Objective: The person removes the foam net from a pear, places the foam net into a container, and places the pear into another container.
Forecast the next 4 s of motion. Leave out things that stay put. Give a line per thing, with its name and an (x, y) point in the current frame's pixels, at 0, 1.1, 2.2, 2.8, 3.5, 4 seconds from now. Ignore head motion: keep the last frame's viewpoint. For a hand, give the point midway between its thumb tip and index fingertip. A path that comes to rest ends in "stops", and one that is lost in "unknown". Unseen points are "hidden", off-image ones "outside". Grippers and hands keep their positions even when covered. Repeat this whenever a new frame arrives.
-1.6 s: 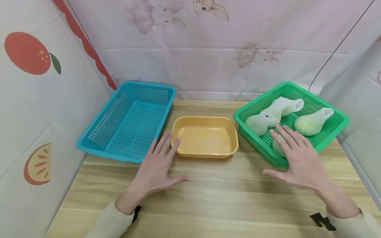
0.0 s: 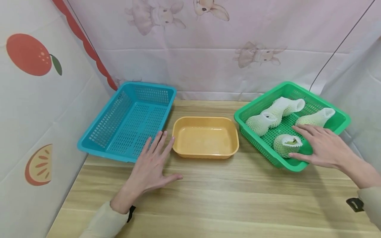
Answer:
green pear: (286, 145) (284, 145) (280, 145) (283, 143) (289, 138) (291, 139)
white foam net: (288, 144) (284, 143) (278, 143) (280, 142) (284, 138) (286, 138)
right hand: (288, 143) (278, 142) (276, 143) (278, 141) (282, 138) (282, 138)

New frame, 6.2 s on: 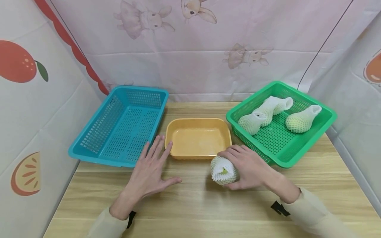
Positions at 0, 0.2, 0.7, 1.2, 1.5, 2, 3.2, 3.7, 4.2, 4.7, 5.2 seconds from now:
green pear: (225, 170) (221, 173) (217, 182) (217, 184) (217, 185) (216, 184) (213, 171) (210, 169) (209, 168) (207, 168) (206, 169)
white foam net: (223, 171) (220, 174) (216, 182) (215, 184) (215, 186) (215, 185) (217, 173) (215, 171) stops
left hand: (175, 160) (174, 160) (175, 160) (176, 160) (175, 161) (175, 161) (184, 166) (192, 170) (198, 169) (201, 167) (201, 168)
right hand: (219, 171) (215, 173) (212, 180) (211, 184) (211, 185) (211, 185) (211, 172) (208, 169) (207, 168) stops

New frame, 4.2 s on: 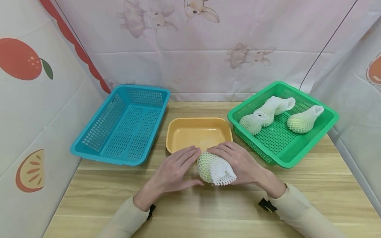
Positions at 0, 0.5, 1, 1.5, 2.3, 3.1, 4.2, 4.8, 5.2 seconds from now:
white foam net: (216, 169) (216, 169) (216, 170) (216, 170) (214, 171) (210, 166) (209, 164) stops
right hand: (208, 167) (207, 167) (205, 167) (206, 168) (208, 168) (210, 169) (205, 162) stops

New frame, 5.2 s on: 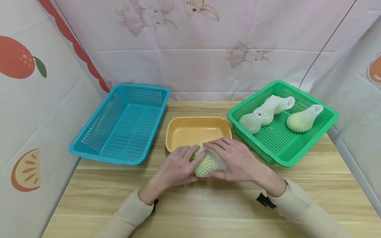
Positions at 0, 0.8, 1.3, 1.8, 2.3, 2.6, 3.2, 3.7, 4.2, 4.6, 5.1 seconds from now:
green pear: (207, 162) (208, 164) (210, 162) (211, 162) (211, 162) (209, 163) (209, 165) (207, 165) (205, 163) (201, 162) (197, 161)
left hand: (203, 164) (204, 165) (200, 162) (194, 159) (196, 161) (196, 162) (198, 163) (199, 165) (198, 164) (196, 162) (192, 161)

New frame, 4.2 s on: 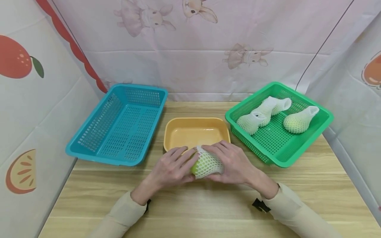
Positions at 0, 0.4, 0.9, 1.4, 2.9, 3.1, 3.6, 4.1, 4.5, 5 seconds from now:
green pear: (203, 164) (200, 162) (195, 162) (189, 160) (163, 154) (162, 154) (160, 154) (160, 154) (159, 152) (154, 149)
white foam net: (208, 163) (209, 162) (209, 161) (210, 160) (204, 140) (202, 140) (201, 141) (198, 141) (201, 135) (205, 133)
left hand: (196, 165) (194, 163) (190, 162) (184, 160) (157, 153) (154, 154) (153, 154) (153, 153) (151, 152) (147, 148)
right hand: (201, 163) (202, 162) (203, 161) (205, 159) (199, 139) (197, 140) (196, 141) (195, 140) (198, 139) (205, 146)

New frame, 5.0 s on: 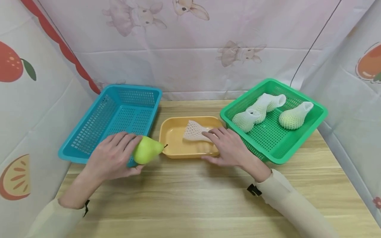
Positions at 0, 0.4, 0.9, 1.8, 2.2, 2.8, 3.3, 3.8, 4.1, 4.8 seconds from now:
green pear: (147, 150) (142, 145) (136, 137) (124, 116) (124, 112) (128, 112) (129, 120) (129, 123) stops
left hand: (140, 149) (135, 144) (130, 136) (118, 118) (119, 114) (123, 113) (123, 120) stops
right hand: (200, 145) (205, 151) (210, 157) (217, 161) unknown

